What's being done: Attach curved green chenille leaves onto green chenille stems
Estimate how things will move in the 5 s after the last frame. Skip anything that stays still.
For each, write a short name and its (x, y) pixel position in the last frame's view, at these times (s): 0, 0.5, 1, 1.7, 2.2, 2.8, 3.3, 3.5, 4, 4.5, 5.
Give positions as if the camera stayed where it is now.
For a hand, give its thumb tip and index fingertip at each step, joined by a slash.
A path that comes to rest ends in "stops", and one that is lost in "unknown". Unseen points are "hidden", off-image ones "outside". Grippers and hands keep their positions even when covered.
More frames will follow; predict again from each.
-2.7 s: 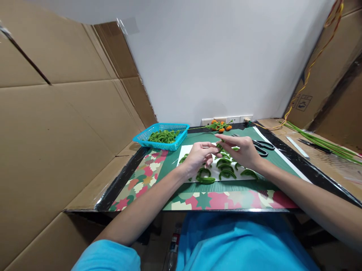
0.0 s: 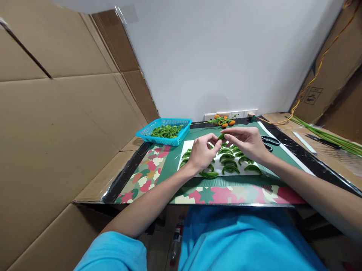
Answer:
curved green chenille leaf: (222, 138) (227, 136) (228, 137) (229, 134) (222, 137) (222, 140) (204, 129) (198, 133) (191, 144) (193, 145) (194, 142)
left hand: (224, 142)/(220, 146) (231, 141)/(220, 148) (227, 142)/(220, 149) (225, 137)/(218, 146) (220, 138)/(215, 145) (220, 144)/(215, 151) (200, 131)/(198, 135) (193, 134)/(193, 136) (186, 147)/(187, 146) (193, 146)/(192, 143) (194, 146)/(193, 142)
right hand: (225, 137)/(221, 134) (226, 134)/(223, 135) (223, 138)/(225, 139) (222, 138)/(222, 142) (219, 141)/(222, 150) (220, 140)/(218, 141) (230, 133)/(222, 128) (231, 134)/(223, 133) (228, 137)/(223, 139) (228, 142)/(222, 143) (229, 137)/(223, 139)

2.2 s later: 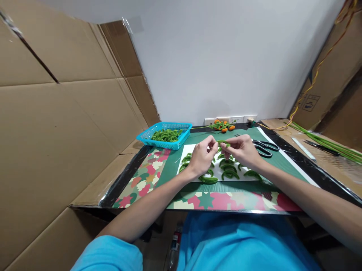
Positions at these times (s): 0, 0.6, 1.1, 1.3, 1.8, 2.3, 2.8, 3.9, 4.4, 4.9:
curved green chenille leaf: (222, 142) (221, 146) (204, 134) (198, 137) (191, 148) (193, 149) (193, 147) (191, 146) (191, 150) (193, 150)
left hand: (220, 143)/(216, 150) (220, 149)/(215, 156) (201, 136)/(199, 140) (193, 138)/(194, 141) (187, 151)/(187, 150) (193, 151)/(193, 148) (194, 150)/(193, 147) (190, 146)/(189, 148) (193, 149)/(189, 152) (195, 152)/(191, 152)
right hand: (219, 146)/(223, 155) (221, 145)/(219, 146) (230, 138)/(222, 133) (231, 139)/(223, 138) (229, 143)/(223, 144) (228, 147)/(223, 148) (229, 142)/(223, 144) (229, 146)/(224, 148) stops

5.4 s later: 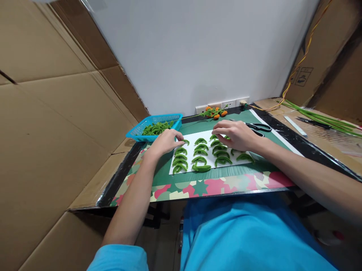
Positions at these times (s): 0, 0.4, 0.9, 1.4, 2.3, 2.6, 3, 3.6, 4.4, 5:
left hand: (184, 142)/(183, 143) (184, 144)/(183, 144) (177, 125)/(179, 127) (164, 124)/(163, 119) (164, 128)/(164, 122) (162, 127)/(164, 127) (159, 127)/(162, 130) (158, 127)/(161, 130) (162, 126)/(163, 131) (162, 128)/(165, 129)
right hand: (218, 135)/(215, 138) (219, 134)/(214, 137) (236, 111)/(233, 111) (241, 116)/(242, 118) (239, 121)/(239, 124) stops

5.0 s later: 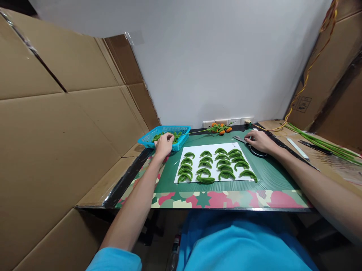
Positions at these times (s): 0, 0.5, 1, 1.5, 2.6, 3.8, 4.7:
left hand: (173, 137)/(175, 138) (175, 136)/(177, 138) (176, 135)/(178, 135) (180, 138)/(180, 138) (178, 137)/(179, 141) (179, 136)/(180, 138) (181, 139)/(182, 142)

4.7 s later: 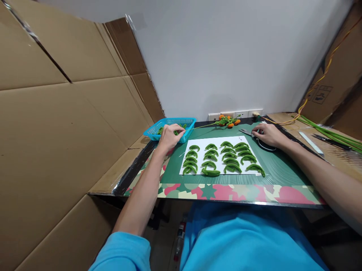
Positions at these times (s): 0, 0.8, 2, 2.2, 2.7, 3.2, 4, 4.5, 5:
black-handled scissors: (255, 137) (255, 137) (255, 137) (255, 137) (255, 137) (255, 137) (258, 131) (255, 129) (235, 139)
left hand: (185, 131)/(186, 133) (184, 132)/(186, 133) (184, 131)/(184, 134) (184, 131)/(184, 134) (183, 131)/(185, 131) (183, 131)/(185, 131) (182, 128)/(184, 128) (193, 129)/(196, 127) (220, 145)/(221, 138)
right hand: (252, 132)/(252, 135) (252, 132)/(252, 134) (252, 132)/(252, 135) (252, 132)/(252, 135) (252, 132)/(252, 135) (252, 132)/(251, 135) (251, 130)/(253, 130) (240, 130)/(245, 129) (224, 145)/(234, 144)

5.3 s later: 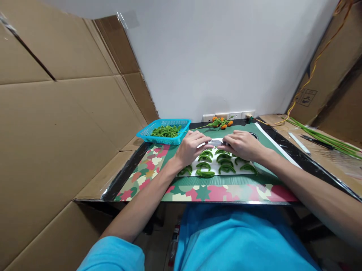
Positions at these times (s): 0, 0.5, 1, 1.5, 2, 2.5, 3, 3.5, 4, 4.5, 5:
black-handled scissors: (228, 142) (227, 143) (226, 144) (227, 143) (230, 141) (230, 137) (223, 129) (225, 134) (226, 138) stops
left hand: (213, 147)/(212, 142) (212, 147)/(212, 144) (212, 145)/(211, 145) (213, 145)/(210, 146) (214, 142)/(212, 145) (208, 134)/(209, 141) (200, 130)/(202, 137) (201, 133)/(201, 139) (204, 134)/(203, 137) (205, 134)/(203, 135) (202, 137)/(202, 137)
right hand: (218, 147)/(226, 147) (218, 148)/(228, 149) (218, 149)/(228, 150) (217, 148)/(228, 148) (218, 145)/(229, 144) (224, 140)/(219, 128) (234, 132)/(223, 120) (233, 135)/(222, 126) (232, 139)/(221, 129) stops

